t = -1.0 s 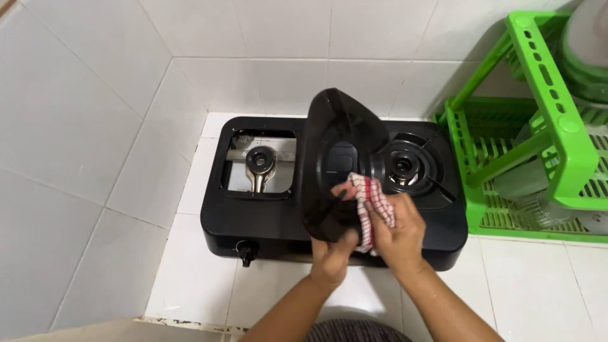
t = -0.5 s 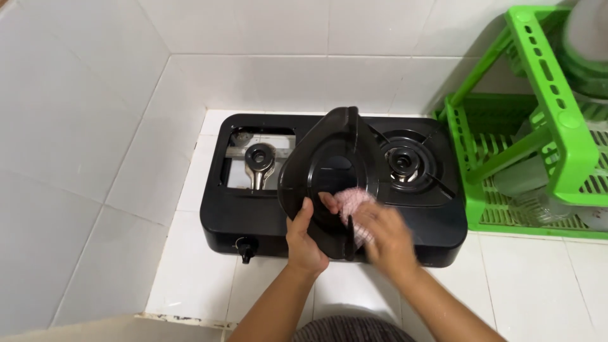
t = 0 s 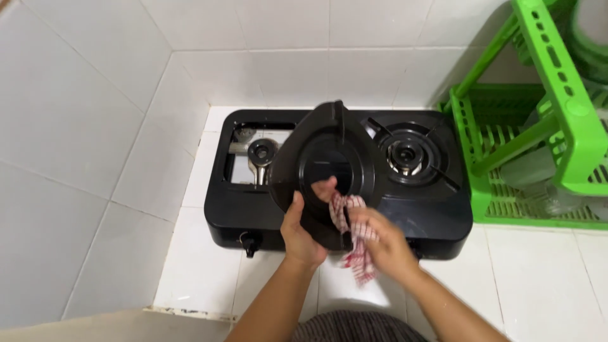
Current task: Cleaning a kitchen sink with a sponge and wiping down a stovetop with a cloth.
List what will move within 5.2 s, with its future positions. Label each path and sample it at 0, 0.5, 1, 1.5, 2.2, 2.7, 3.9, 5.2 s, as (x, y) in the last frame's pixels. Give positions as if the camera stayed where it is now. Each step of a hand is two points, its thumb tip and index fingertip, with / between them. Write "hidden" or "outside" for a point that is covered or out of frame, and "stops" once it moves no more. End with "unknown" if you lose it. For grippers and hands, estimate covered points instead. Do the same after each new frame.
black stove pan support: (330, 174) (334, 177) (331, 156) (309, 160) (313, 188) (343, 212) (355, 227) (337, 208)
red and white checkered cloth: (353, 233) (364, 206) (341, 222) (378, 242) (406, 228) (377, 190) (378, 158) (387, 215)
left hand: (298, 192)/(322, 187) (305, 190)/(331, 186) (319, 189)/(329, 180) (271, 182)/(300, 174) (271, 200)/(298, 202) (299, 207)/(320, 213) (321, 213)/(333, 219) (302, 198)/(318, 202)
right hand: (371, 237)/(354, 215) (376, 230)/(361, 201) (348, 234)/(342, 205) (378, 261)/(364, 247) (410, 234)/(402, 215) (388, 203)/(373, 192) (368, 158)/(357, 145) (411, 223)/(384, 210)

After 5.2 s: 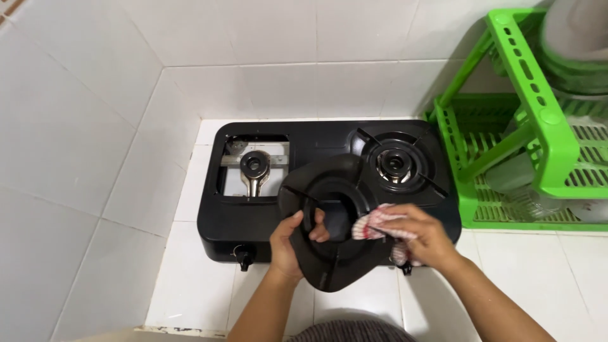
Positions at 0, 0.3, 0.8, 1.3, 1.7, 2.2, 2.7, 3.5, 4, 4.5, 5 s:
black stove pan support: (333, 221) (353, 222) (345, 207) (366, 206) (370, 217) (372, 199) (334, 210) (255, 216) (223, 206) (249, 209) (258, 192)
red and white checkered cloth: (382, 226) (381, 225) (375, 240) (435, 198) (390, 163) (326, 183) (384, 211) (214, 195) (271, 226) (244, 156) (244, 158)
left hand: (296, 213)/(313, 216) (322, 214)/(336, 216) (292, 188)/(325, 198) (326, 205)/(339, 202) (325, 198)/(358, 212) (300, 193)/(339, 191) (278, 206)/(317, 215) (192, 201)/(238, 198) (176, 198)/(210, 213) (211, 188)/(233, 202) (219, 175)/(243, 182)
right hand: (405, 233)/(379, 221) (404, 229)/(376, 215) (381, 244)/(373, 228) (422, 178)/(430, 168) (379, 191)/(388, 170) (331, 219)/(331, 206) (391, 222)/(384, 203) (220, 238)/(204, 218) (274, 247)/(266, 243) (249, 194)/(238, 176) (247, 187)/(237, 169)

